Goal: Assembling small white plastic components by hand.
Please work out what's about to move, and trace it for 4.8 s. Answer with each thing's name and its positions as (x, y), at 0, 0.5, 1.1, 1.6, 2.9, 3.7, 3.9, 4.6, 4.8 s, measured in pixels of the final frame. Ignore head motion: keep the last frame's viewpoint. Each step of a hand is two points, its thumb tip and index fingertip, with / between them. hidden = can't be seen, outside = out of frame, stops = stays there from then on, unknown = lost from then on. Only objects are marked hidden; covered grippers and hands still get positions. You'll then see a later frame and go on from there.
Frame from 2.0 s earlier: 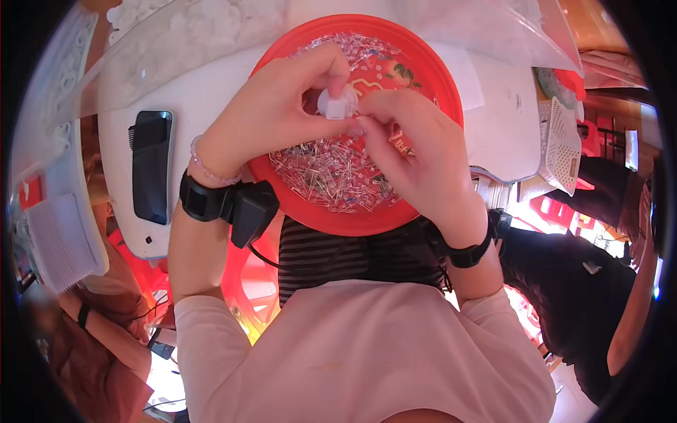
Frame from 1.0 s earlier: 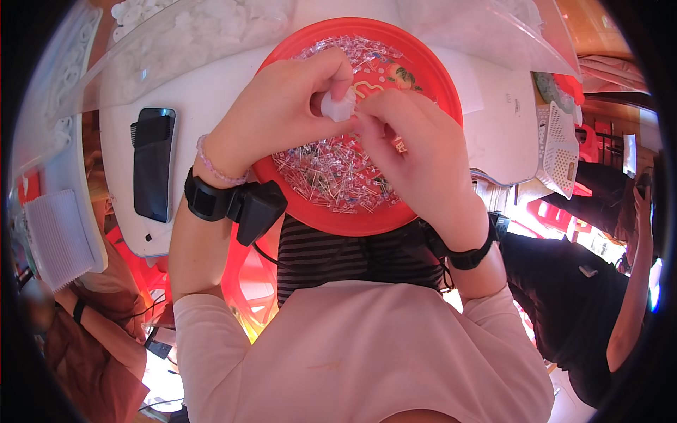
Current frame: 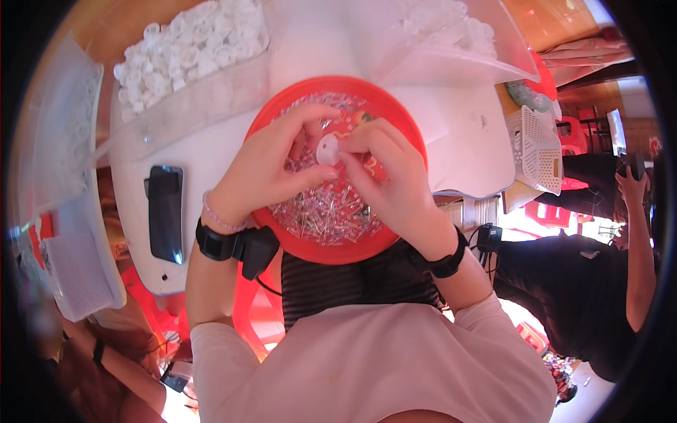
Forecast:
small white plastic cap: (329, 149) (339, 162) (354, 211) (475, 17) hidden hidden hidden hidden hidden
left hand: (329, 174)/(333, 132) (330, 180)/(354, 130) (340, 230)/(358, 171) (182, 59)/(187, 64) (206, 99)/(195, 105) (201, 96)/(190, 103) (191, 75)/(185, 83) (283, 151)/(296, 156) (312, 188)/(318, 190)
right hand: (347, 161)/(351, 151) (361, 171)/(367, 161) (373, 218)/(381, 210) (470, 27)/(476, 25) (440, 121)/(441, 122) (441, 121)/(444, 122) (440, 121)/(442, 122) (445, 133)/(443, 130) (429, 149)/(425, 142)

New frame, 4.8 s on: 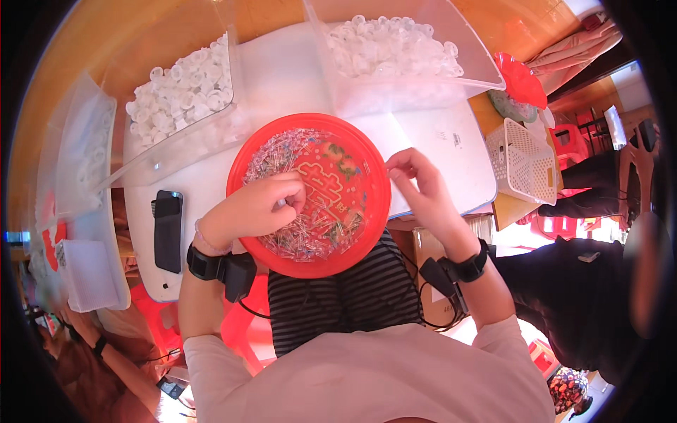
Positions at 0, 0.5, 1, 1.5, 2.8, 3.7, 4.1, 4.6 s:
small white plastic cap: hidden (305, 160) hidden hidden (280, 180) (300, 179) stops
left hand: (287, 212)/(293, 213) (269, 183)/(287, 176) (289, 184)/(302, 172) (285, 180)/(292, 176) (277, 173)/(278, 180) (299, 175)/(292, 184) (299, 175)/(280, 183) (301, 177)/(279, 183)
right hand: (395, 173)/(391, 166) (350, 172)/(341, 159) (320, 161)/(313, 150) (303, 163)/(299, 148) (319, 201)/(323, 192) (323, 186)/(319, 172) (322, 187)/(321, 176) (318, 190)/(324, 184)

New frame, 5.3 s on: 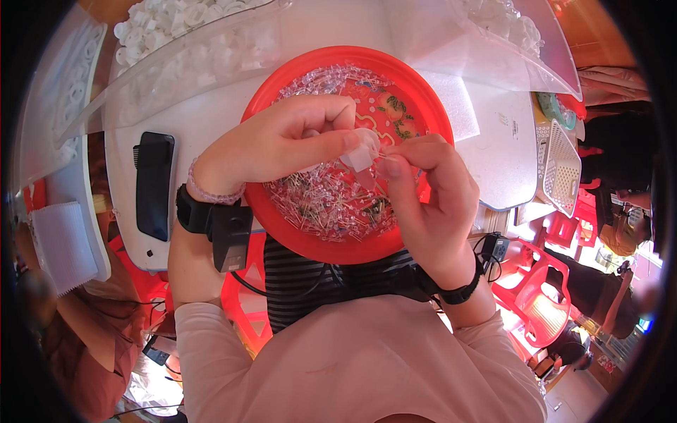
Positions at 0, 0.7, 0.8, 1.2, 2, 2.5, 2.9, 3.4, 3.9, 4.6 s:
small white plastic cap: (361, 149) (367, 145) (369, 147) (374, 145) (371, 131) (549, 38) hidden hidden hidden hidden
small white plastic cap: (309, 157) (319, 139) (321, 140) hidden hidden hidden hidden (283, 120) (313, 139) (314, 156)
left hand: (363, 140)/(324, 145) (367, 142)/(333, 147) (372, 144)/(339, 149) (371, 145)/(346, 150) (356, 135)/(344, 140) (347, 106)/(344, 131) (276, 114)/(298, 108) (293, 135)/(310, 105) (308, 158)/(333, 115) (310, 179)/(328, 132)
right hand: (381, 163)/(394, 159) (396, 177)/(401, 168) (401, 182)/(407, 174) (393, 173)/(405, 173) (372, 151)/(394, 160) (556, 49)/(555, 50) (442, 127)/(442, 108) (355, 150)/(346, 135) (368, 152)/(364, 128) (341, 160)/(341, 142)

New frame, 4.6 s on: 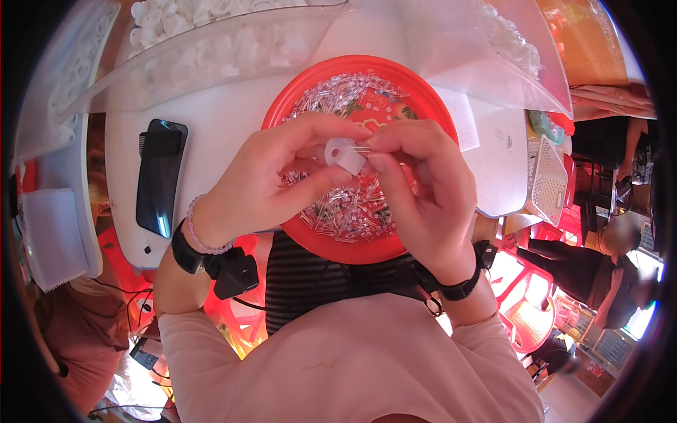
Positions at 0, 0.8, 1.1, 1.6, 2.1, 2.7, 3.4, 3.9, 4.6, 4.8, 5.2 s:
small white plastic cap: (345, 155) (345, 158) (345, 156) (345, 154) (349, 159) (383, 189) (374, 240) hidden hidden hidden hidden
clear LED with wire legs: (363, 149) (363, 154) (364, 151) (357, 150) (378, 170) (405, 197) hidden hidden hidden hidden hidden
left hand: (339, 177)/(361, 134) (330, 176)/(357, 135) (341, 177)/(362, 134) (330, 172)/(357, 134) (336, 177)/(362, 134) (362, 220)/(396, 158) (365, 270)/(399, 194) (207, 2)/outside (245, 16)/(231, 38) (234, 25)/(225, 35) (226, 24)/(213, 45)
right hand: (373, 161)/(379, 144) (372, 163)/(381, 148) (373, 161)/(379, 148) (372, 165)/(373, 154) (372, 178)/(373, 158) (404, 211)/(420, 194) (396, 246)/(404, 238) (536, 61)/(537, 66) (468, 160)/(481, 143) (465, 160)/(475, 144) (471, 159)/(477, 152)

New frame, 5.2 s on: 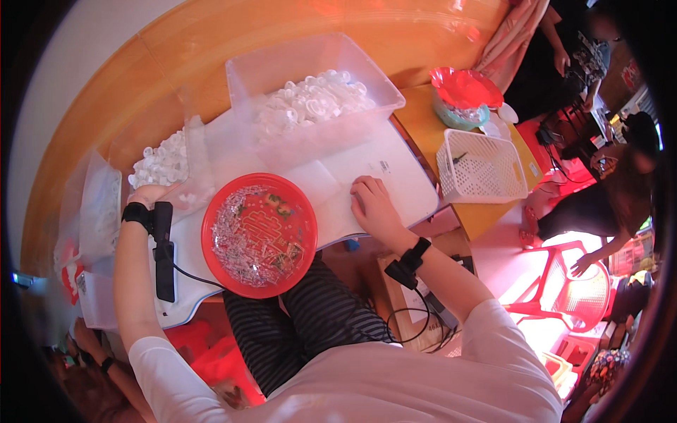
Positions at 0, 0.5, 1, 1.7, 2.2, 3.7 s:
small white plastic cap: hidden hidden hidden (184, 249) (207, 279) (238, 235)
small white plastic cap: hidden hidden hidden (187, 243) (208, 269) (232, 240)
left hand: (179, 183)/(179, 195) (177, 178)/(181, 184) (175, 172)/(179, 177) (192, 243)/(192, 236) (211, 270)/(212, 264) (239, 239)/(239, 222)
right hand: (357, 200)/(357, 193) (358, 199)/(356, 192) (362, 198)/(358, 191) (364, 199)/(359, 189) (315, 208)/(320, 199) (279, 205)/(268, 200)

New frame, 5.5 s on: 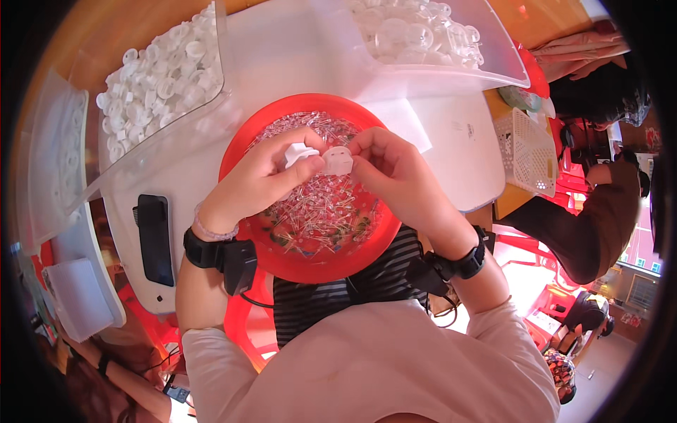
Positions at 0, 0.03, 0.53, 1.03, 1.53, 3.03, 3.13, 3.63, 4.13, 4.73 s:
small white plastic cap: (336, 161) (334, 161) (326, 168) (325, 188) (324, 189) (325, 187) (326, 186) (326, 182) (326, 189) (343, 199)
small white plastic cap: (300, 154) (300, 154) (299, 148) (303, 160) (303, 159) (301, 158) (303, 158) (302, 154) (300, 177) (313, 189)
clear LED with wire legs: hidden hidden (361, 155) (340, 181) (338, 185) (334, 184) (334, 185) hidden hidden hidden
left hand: (318, 163)/(322, 153) (317, 161)/(320, 153) (316, 153)/(315, 157) (323, 169)/(312, 181) (322, 170)/(308, 182) (321, 168)/(305, 179) (322, 169)/(305, 179) (318, 166)/(309, 175) (316, 184)/(309, 177) (334, 189)/(325, 186)
right hand: (353, 163)/(349, 156) (353, 163)/(349, 155) (365, 162)/(363, 148) (350, 189)/(343, 173) (344, 193)/(344, 177) (333, 193)/(343, 186) (335, 192)/(345, 184) (330, 191)/(339, 174) (325, 199)/(325, 200) (346, 213)/(344, 206)

